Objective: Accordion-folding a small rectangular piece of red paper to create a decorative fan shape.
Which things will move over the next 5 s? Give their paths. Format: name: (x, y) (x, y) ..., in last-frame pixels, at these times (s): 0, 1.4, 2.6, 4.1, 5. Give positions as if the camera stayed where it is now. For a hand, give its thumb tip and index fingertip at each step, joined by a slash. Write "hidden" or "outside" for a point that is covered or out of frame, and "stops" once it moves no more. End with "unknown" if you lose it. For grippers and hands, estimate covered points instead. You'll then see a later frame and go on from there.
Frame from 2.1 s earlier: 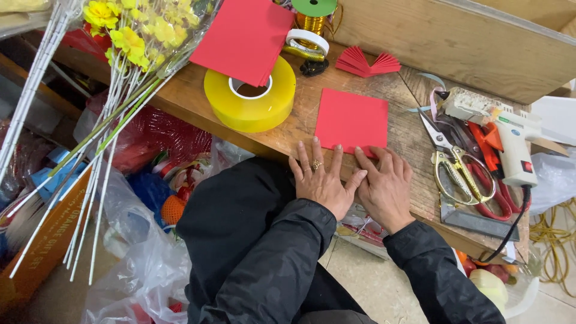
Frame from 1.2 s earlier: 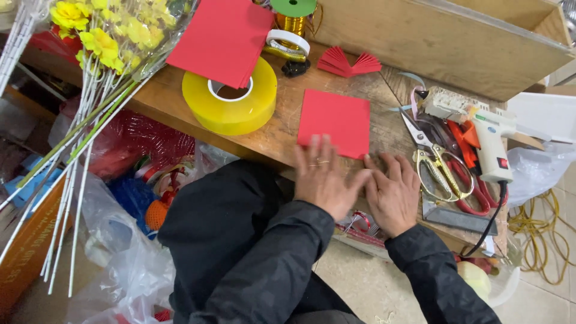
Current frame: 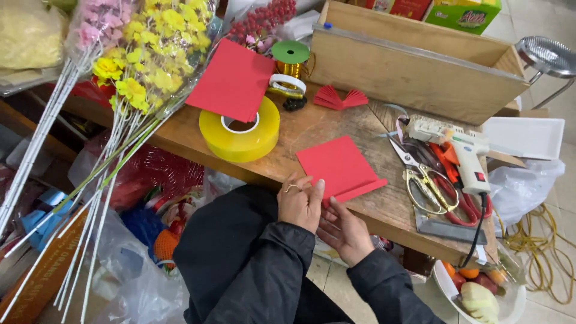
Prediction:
small red paper sheet: (339, 170) (326, 152) stops
left hand: (324, 185)/(318, 193) (323, 170)/(327, 168) (324, 177)/(326, 172) (349, 195)/(324, 175) (377, 196)/(350, 175)
right hand: (332, 198)/(326, 209) (344, 170)/(343, 167) (334, 188)/(332, 172) (339, 192)/(334, 168) (361, 190)/(358, 174)

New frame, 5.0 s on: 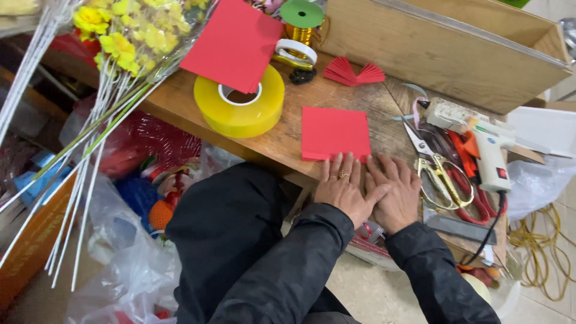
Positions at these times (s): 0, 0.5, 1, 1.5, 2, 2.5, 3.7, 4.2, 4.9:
small red paper sheet: (336, 134) (337, 138) (347, 171) (339, 141) stops
left hand: (386, 189)/(356, 162) (330, 177)/(306, 155) (332, 178)/(322, 189) (332, 175)/(334, 151) (333, 165)/(326, 167) (329, 163)/(329, 157) (365, 206)/(348, 170) (366, 199)/(335, 161) (365, 193)/(335, 163)
right hand: (367, 180)/(366, 161) (369, 180)/(368, 161) (346, 197)/(343, 196) (361, 167)/(354, 159) (357, 172)/(354, 167) (353, 164)/(354, 159) (347, 191)/(342, 170) (337, 186)/(339, 168) (339, 186)/(339, 162)

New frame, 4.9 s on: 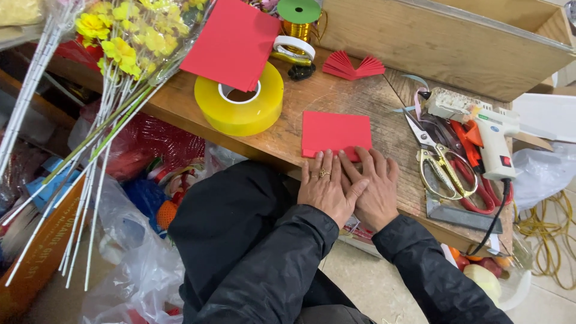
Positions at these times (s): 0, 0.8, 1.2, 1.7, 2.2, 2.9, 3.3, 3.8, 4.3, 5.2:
small red paper sheet: (337, 136) (338, 136) (337, 138) (353, 163) (340, 136) (342, 144) stops
left hand: (366, 185)/(336, 157) (390, 184)/(358, 155) (332, 171)/(299, 148) (347, 192)/(339, 197) (330, 168)/(317, 133) (333, 162)/(332, 165) (337, 161)/(339, 157) (337, 161)/(337, 157) (337, 163)/(335, 160) (333, 170)/(335, 153)
right hand: (340, 179)/(340, 155) (370, 180)/(366, 160) (372, 177)/(368, 159) (353, 190)/(337, 198) (377, 162)/(377, 156) (356, 169)/(353, 166) (353, 159)/(353, 153) (355, 160)/(354, 155) (347, 172)/(346, 159) (370, 181)/(365, 164)

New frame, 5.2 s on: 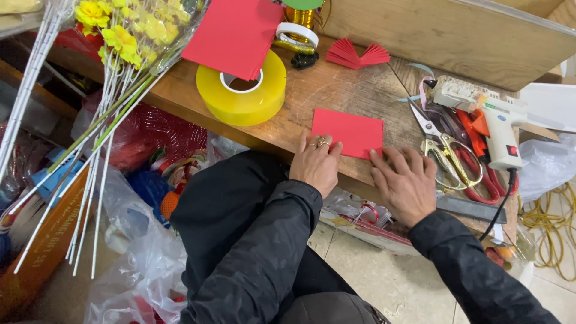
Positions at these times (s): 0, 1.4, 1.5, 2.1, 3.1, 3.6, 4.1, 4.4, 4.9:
small red paper sheet: (347, 134) (368, 163) (369, 165) (346, 139) stops
left hand: (337, 161)/(339, 144) (360, 195)/(353, 195) (357, 187)/(351, 179) (338, 156)/(341, 147) (335, 154)/(336, 157) (340, 154)/(336, 151) (341, 153)/(334, 151) (341, 153)/(334, 154) (314, 160)/(310, 137)
right hand: (374, 172)/(370, 154) (361, 183)/(355, 190) (360, 184)/(358, 190) (370, 157)/(364, 146) (365, 155)/(364, 149) (363, 154)/(362, 144) (362, 153)/(361, 146) (362, 156)/(361, 148) (354, 169)/(351, 151)

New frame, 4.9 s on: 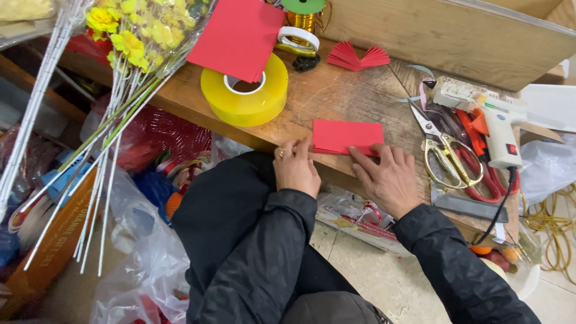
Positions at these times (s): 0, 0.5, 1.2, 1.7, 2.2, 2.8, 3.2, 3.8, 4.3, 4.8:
small red paper sheet: (347, 138) (348, 138) (347, 138) (347, 136) (348, 139) (374, 165) (351, 139) stops
left hand: (316, 159)/(312, 137) (377, 183)/(354, 150) (376, 180)/(352, 152) (396, 183)/(367, 151) (340, 166)/(310, 146) (352, 179)/(339, 187) (340, 162)/(322, 122) (345, 156)/(338, 155) (344, 156)/(340, 160) (344, 154)/(346, 148)
right hand: (355, 168)/(353, 150) (357, 168)/(356, 157) (361, 168)/(358, 153) (382, 169)/(377, 155) (388, 167)/(386, 154) (362, 178)/(354, 188) (381, 153)/(383, 149) (368, 163)/(367, 149) (366, 158)/(363, 153) (364, 151)/(364, 143)

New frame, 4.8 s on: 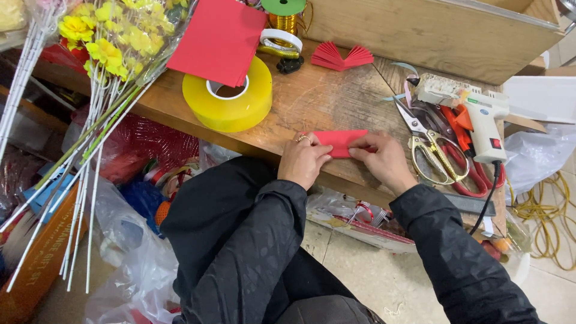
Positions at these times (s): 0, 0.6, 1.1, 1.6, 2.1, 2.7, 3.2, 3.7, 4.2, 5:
small red paper sheet: (336, 143) (336, 143) (336, 143) (336, 143) (337, 144) (337, 145) (333, 144) (334, 145) (337, 170) (335, 146)
left hand: (332, 157)/(334, 150) (333, 156)/(331, 152) (333, 157)/(332, 152) (332, 157)/(332, 153) (333, 158)/(331, 155) (333, 157)/(331, 155) (382, 178)/(353, 151) (331, 176)/(308, 147) (336, 218)/(340, 203) (330, 156)/(332, 149)
right hand: (351, 152)/(351, 145) (352, 153)/(350, 145) (352, 151)/(351, 146) (350, 160)/(347, 149) (339, 170)/(337, 153) (364, 167)/(360, 153) (365, 170)/(365, 152) (368, 166)/(367, 149) (342, 189)/(340, 195) (355, 160)/(349, 148)

